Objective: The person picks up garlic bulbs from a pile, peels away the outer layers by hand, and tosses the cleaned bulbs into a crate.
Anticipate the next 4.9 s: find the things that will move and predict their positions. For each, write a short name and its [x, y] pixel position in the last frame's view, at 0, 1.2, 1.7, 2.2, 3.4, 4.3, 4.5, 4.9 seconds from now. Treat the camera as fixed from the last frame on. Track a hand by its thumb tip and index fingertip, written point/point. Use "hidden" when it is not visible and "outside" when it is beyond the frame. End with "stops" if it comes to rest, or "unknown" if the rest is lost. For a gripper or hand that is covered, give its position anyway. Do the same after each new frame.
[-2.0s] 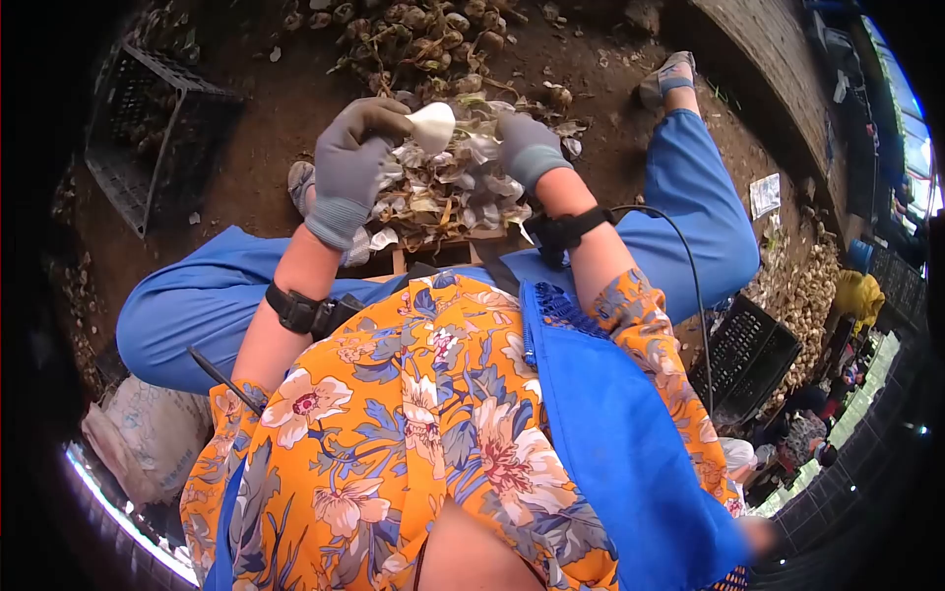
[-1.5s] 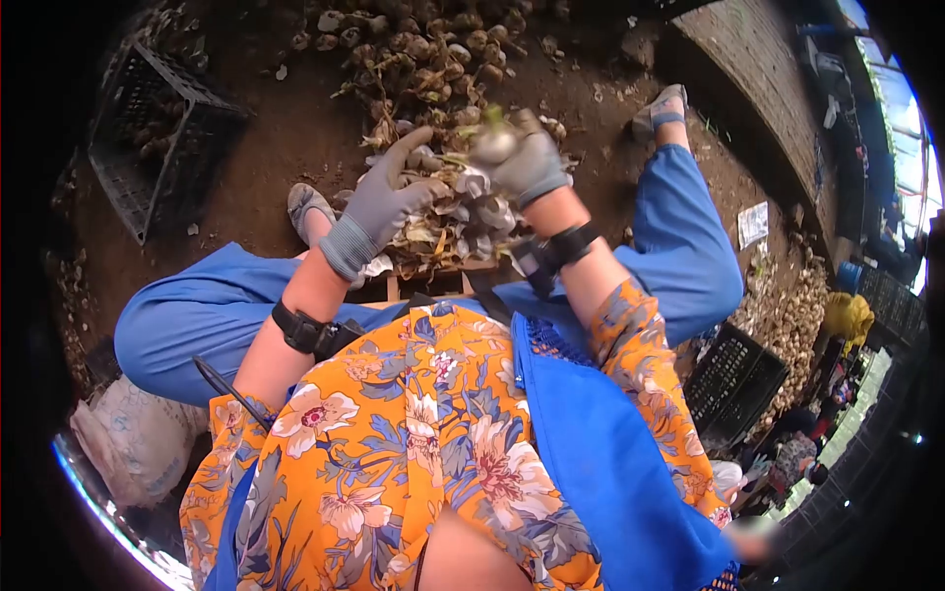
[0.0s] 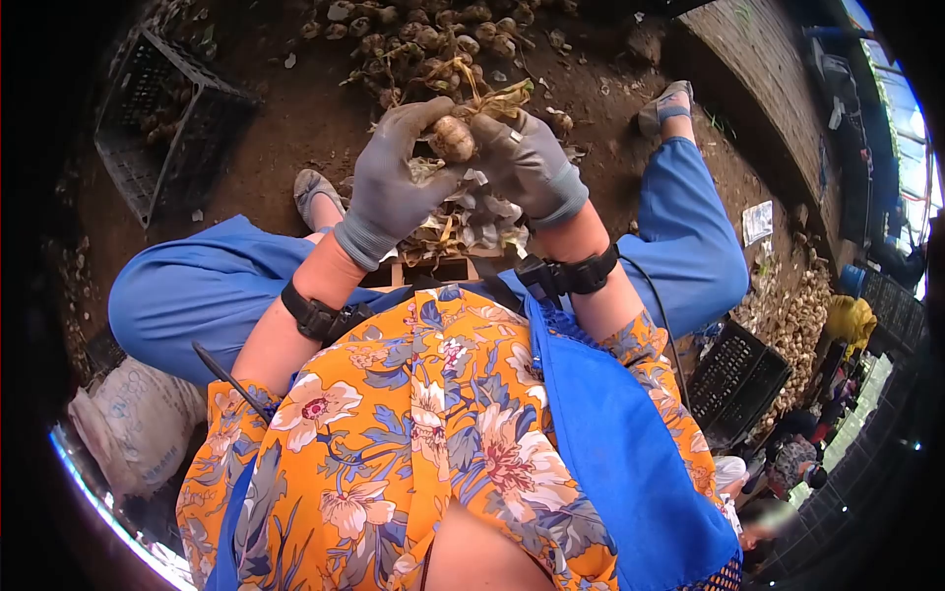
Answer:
garlic bulb: [452, 139] [451, 143] [454, 162] [446, 157] [443, 140] [470, 134] [501, 144] hidden
left hand: [445, 165]/[443, 103] [425, 135]/[469, 136] [442, 154]/[446, 144] [434, 148]/[451, 132] [420, 134]/[426, 126] [447, 140]/[450, 109] [476, 174]/[472, 118] [455, 140]/[456, 122]
right hand: [488, 118]/[471, 109] [525, 137]/[528, 129] [548, 108]/[541, 86] [524, 133]/[534, 105] [543, 121]/[530, 127] [530, 109]/[487, 116] [541, 113]/[502, 119] [504, 39]/[499, 32]

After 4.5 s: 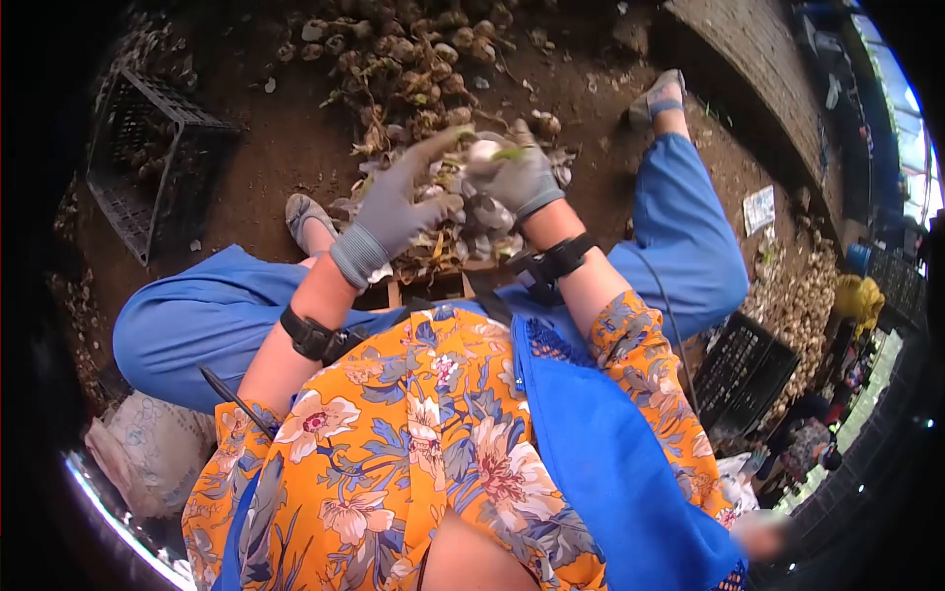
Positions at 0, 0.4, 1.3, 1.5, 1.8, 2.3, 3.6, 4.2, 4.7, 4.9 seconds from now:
garlic bulb: hidden hidden [421, 152] [427, 156] [427, 160] [431, 171] [427, 153] [422, 139] [470, 146] [490, 142]
left hand: [453, 197]/[445, 137] [431, 161]/[432, 140] [436, 178]/[417, 119] [453, 191]/[425, 124] [458, 196]/[432, 125] [407, 144]/[458, 155] [416, 163]/[413, 151] [378, 165]/[389, 135] [403, 166]/[408, 121] [413, 174]/[415, 151]
right hand: [523, 119]/[484, 129] [480, 44]/[474, 37] [451, 131]/[437, 122] [464, 144]/[449, 130] [460, 146]/[449, 137] [470, 158]/[470, 136] [447, 157]/[454, 143] [487, 149]/[481, 141] [507, 129]/[467, 125] [526, 110]/[493, 113]

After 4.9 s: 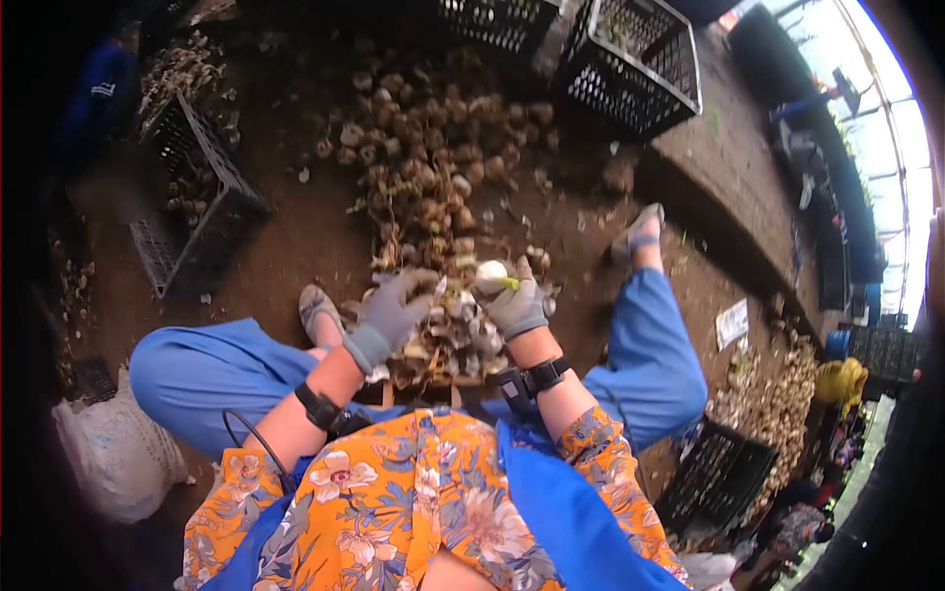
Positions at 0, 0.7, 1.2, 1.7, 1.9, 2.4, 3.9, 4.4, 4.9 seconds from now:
garlic bulb: hidden hidden [509, 155] [461, 284] [448, 306] [443, 305] [445, 313] [453, 295] [441, 304]
left hand: [428, 298]/[431, 279] [431, 280]/[432, 269] [434, 283]/[432, 267] [466, 308]/[454, 252] [453, 324]/[442, 284] [461, 330]/[439, 284] [433, 316]/[453, 313] [435, 303]/[432, 294] [432, 313]/[439, 294]
right hand: [524, 252]/[496, 252] [536, 118]/[534, 106] [524, 162]/[524, 156] [515, 270]/[485, 265] [482, 292]/[468, 284] [480, 308]/[470, 291] [478, 314]/[470, 300] [503, 286]/[502, 272] [454, 305]/[460, 302]

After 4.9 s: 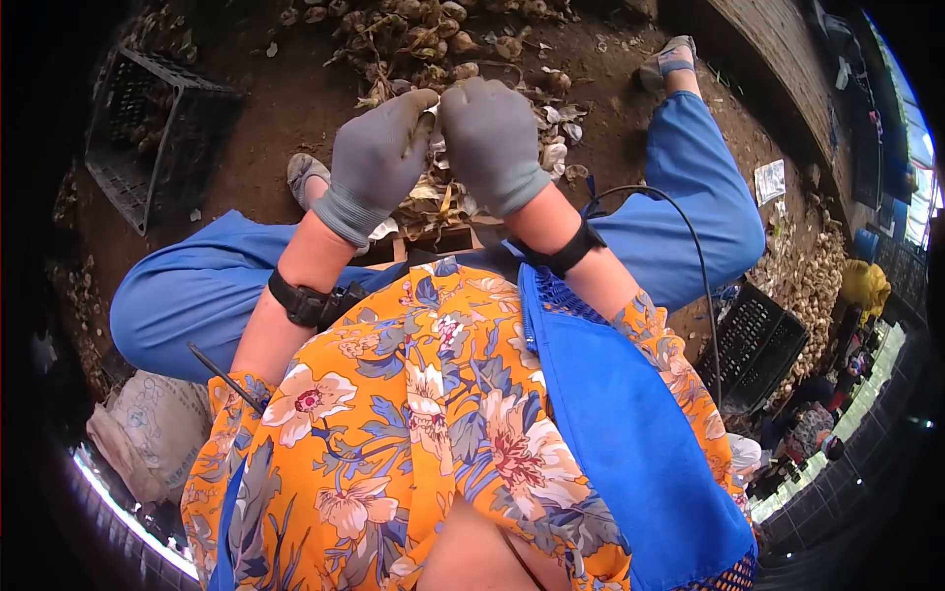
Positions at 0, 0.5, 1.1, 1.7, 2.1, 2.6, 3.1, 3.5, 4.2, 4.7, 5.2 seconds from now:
garlic bulb: [436, 109] [446, 93] [438, 91] outside hidden hidden hidden hidden hidden hidden hidden
garlic bulb: hidden hidden hidden hidden hidden [444, 40] [413, 79] [415, 102] stops
left hand: [425, 119]/[430, 94] [413, 109]/[423, 91] [392, 103]/[400, 86] [437, 105]/[441, 82] [437, 98]/[437, 86] [466, 72]/[413, 7] [436, 110]/[405, 42] [409, 98]/[423, 70] [408, 105]/[394, 91] [395, 97]/[396, 96] [399, 106]/[401, 91]
right hand: [455, 110]/[461, 106] [461, 87]/[466, 69] [491, 86]/[485, 78] outside outside [495, 8]/[476, 9] [467, 54]/[453, 44] [465, 69]/[450, 57] [470, 89]/[456, 73] [436, 103]/[445, 83] [463, 89]/[470, 82]

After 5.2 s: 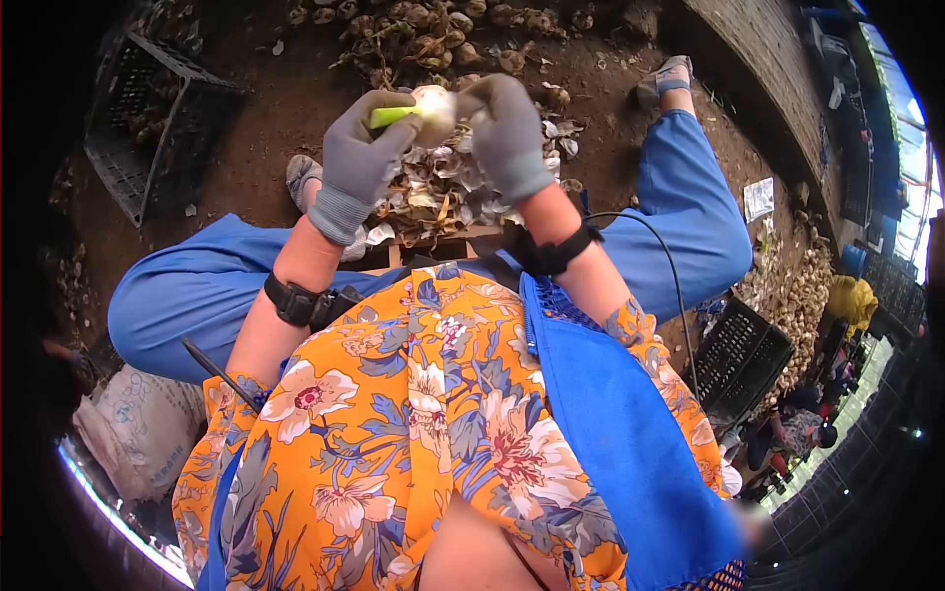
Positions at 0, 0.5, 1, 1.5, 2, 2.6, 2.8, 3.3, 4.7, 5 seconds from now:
garlic bulb: [433, 114] [439, 109] [439, 116] [430, 100] [524, 45] hidden hidden hidden hidden hidden
garlic bulb: hidden hidden hidden hidden hidden hidden hidden [434, 117] [429, 138] [428, 136]
left hand: [412, 117]/[414, 103] [411, 136]/[423, 109] [422, 130]/[421, 120] [395, 127]/[402, 102] [431, 139]/[428, 99] [423, 116]/[419, 101] [396, 86]/[392, 80] [449, 134]/[435, 83] [396, 106]/[444, 110] [434, 132]/[424, 103]
right hand: [473, 103]/[479, 97] [446, 100]/[456, 97] [465, 110]/[467, 109] [502, 109]/[504, 100] [563, 18]/[527, 20] outside outside [494, 91]/[479, 94] [481, 133]/[472, 111] [464, 138]/[455, 120]

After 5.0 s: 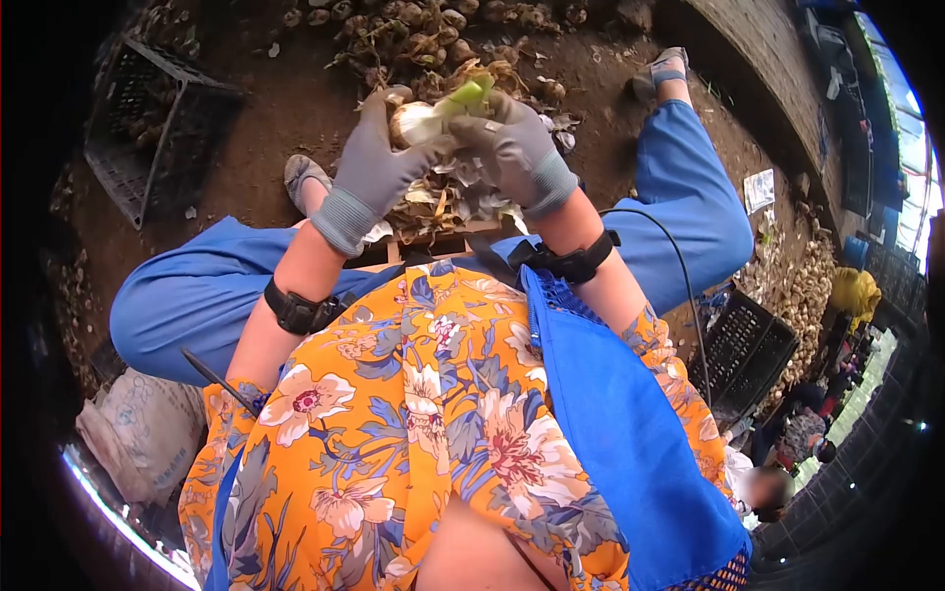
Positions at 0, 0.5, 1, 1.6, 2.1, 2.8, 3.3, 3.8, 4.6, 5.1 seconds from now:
garlic bulb: [418, 126] [431, 130] [432, 126] [455, 120] [419, 117] [444, 129] outside hidden hidden hidden
garlic bulb: hidden hidden hidden hidden hidden hidden hidden hidden [466, 99] [495, 119]
left hand: [423, 121]/[413, 95] [427, 142]/[433, 99] [410, 134]/[420, 105] [413, 126]/[430, 98] [397, 127]/[400, 113] [435, 155]/[443, 104] [426, 133]/[424, 116] [427, 108]/[425, 100] [478, 123]/[462, 73] [512, 156]/[491, 88]
right hand: [453, 127]/[444, 109] [481, 112]/[476, 96] [463, 112]/[463, 109] [486, 94]/[475, 89] [559, 85]/[550, 69] [479, 91]/[431, 106] outside outside [515, 81]/[501, 80] [537, 115]/[520, 105]

